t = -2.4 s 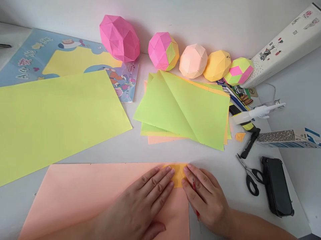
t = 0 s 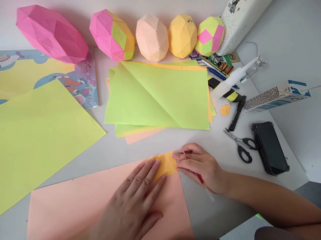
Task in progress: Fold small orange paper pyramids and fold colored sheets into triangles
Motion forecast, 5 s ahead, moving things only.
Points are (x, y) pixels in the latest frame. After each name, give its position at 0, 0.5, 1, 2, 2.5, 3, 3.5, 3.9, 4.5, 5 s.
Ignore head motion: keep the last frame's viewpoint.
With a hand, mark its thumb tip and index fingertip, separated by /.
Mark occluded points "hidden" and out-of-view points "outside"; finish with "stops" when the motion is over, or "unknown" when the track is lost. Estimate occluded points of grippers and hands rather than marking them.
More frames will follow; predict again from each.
thin red pen refill: (200, 177) (199, 177) (199, 178) (196, 175) (199, 176) (167, 159) (166, 160) stops
left hand: (159, 205)/(167, 177) (159, 206)/(166, 178) (159, 205)/(166, 177) (163, 213)/(166, 177) (164, 222)/(166, 176) (165, 223)/(164, 173) (166, 220)/(163, 172) stops
right hand: (181, 163)/(177, 169) (180, 165)/(176, 169) (181, 164)/(177, 168) (182, 166)/(173, 164) (183, 169)/(173, 167) (148, 156)/(153, 159) (148, 160)/(157, 161) stops

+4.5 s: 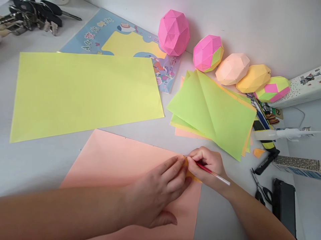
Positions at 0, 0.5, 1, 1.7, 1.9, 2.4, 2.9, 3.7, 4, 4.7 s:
small orange paper rectangle: (190, 172) (189, 172) (189, 172) (190, 172) (192, 170) (195, 165) (183, 182) (172, 205) (174, 211) (178, 211)
large peach paper sheet: (138, 180) (138, 180) (138, 180) (138, 180) (138, 180) (138, 180) (136, 184) (130, 166) stops
thin red pen refill: (208, 170) (208, 170) (208, 170) (208, 170) (213, 163) (226, 164) (201, 218) (199, 220) (203, 218) (205, 212)
left hand: (179, 221)/(189, 177) (179, 222)/(190, 177) (179, 222)/(189, 177) (179, 222)/(189, 178) (179, 223)/(190, 180) (178, 202)/(189, 171) (171, 171)/(174, 163) (170, 192)/(174, 182) (170, 196)/(169, 186) (173, 203)/(175, 201)
right hand: (189, 160)/(196, 168) (189, 160)/(197, 168) (189, 160)/(196, 167) (190, 159)/(198, 166) (194, 152)/(202, 160) (215, 154)/(201, 149) (191, 204)/(183, 198) (183, 220)/(177, 220) (190, 215)/(183, 219) (190, 223)/(187, 218)

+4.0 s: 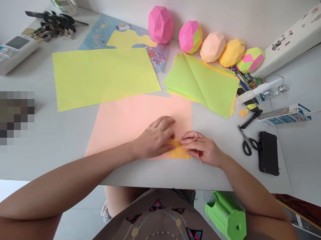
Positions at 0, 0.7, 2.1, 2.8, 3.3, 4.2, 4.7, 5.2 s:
small orange paper rectangle: (178, 150) (180, 150) (181, 151) (180, 151) (181, 151) (186, 150) stops
thin red pen refill: (198, 148) (200, 149) (199, 149) (199, 150) (199, 150) (203, 146) (203, 152) (203, 152)
left hand: (173, 144)/(172, 137) (176, 145)/(177, 144) (174, 147)/(176, 143) (174, 147)/(176, 143) (176, 147)/(176, 147) (178, 155)/(184, 157) stops
right hand: (189, 150)/(183, 150) (190, 155)/(188, 155) (190, 157)/(188, 155) (190, 157)/(187, 155) (190, 156)/(188, 156) (193, 154)/(193, 148) (195, 150)/(194, 148) (195, 150)/(194, 148)

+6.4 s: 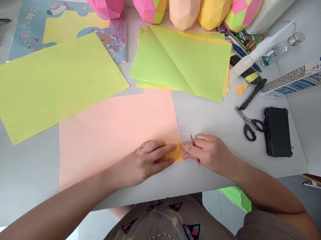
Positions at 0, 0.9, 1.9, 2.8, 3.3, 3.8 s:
small orange paper rectangle: (174, 152) (171, 154) (165, 152) stops
thin red pen refill: (195, 149) (197, 153) (178, 179) stops
left hand: (162, 163)/(173, 160) (161, 158)/(163, 164) (161, 162)/(156, 166) stops
right hand: (185, 150)/(186, 148) (185, 151)/(184, 148) (162, 170)/(165, 175) (162, 168)/(169, 176) stops

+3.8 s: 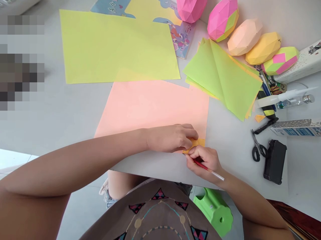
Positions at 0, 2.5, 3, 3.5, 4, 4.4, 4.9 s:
small orange paper rectangle: (196, 144) hidden (213, 136) (212, 134) (215, 136) (217, 137) (220, 139)
large peach paper sheet: (154, 113) (154, 113) (167, 128) (201, 105) (254, 70) (238, 65) (226, 87)
thin red pen refill: (204, 167) (209, 145) (220, 145) (226, 142) (216, 150) (214, 149) (239, 155)
right hand: (188, 157)/(196, 164) (207, 140)/(204, 135) (218, 140)/(211, 136) (224, 139)/(218, 134) (218, 146)/(212, 142) (216, 147)/(209, 139) (235, 145)/(228, 147)

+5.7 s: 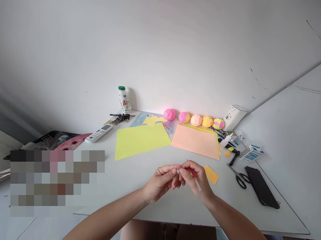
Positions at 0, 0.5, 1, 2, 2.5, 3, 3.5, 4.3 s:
thin red pen refill: (193, 175) (190, 171) (190, 176) (181, 184) (181, 183) (181, 184) stops
left hand: (175, 170)/(181, 167) (172, 168)/(176, 167) (171, 173)/(175, 172) (168, 172)/(172, 172) (170, 175)/(175, 171) (167, 170)/(170, 171) (167, 168)/(171, 167) (166, 169)/(169, 171)
right hand: (181, 169)/(182, 176) (179, 167)/(179, 173) (179, 170)/(177, 173) (176, 176)/(171, 175) (177, 174)/(172, 175) (175, 175)/(171, 176) (174, 177)/(169, 178) (170, 178)/(170, 181)

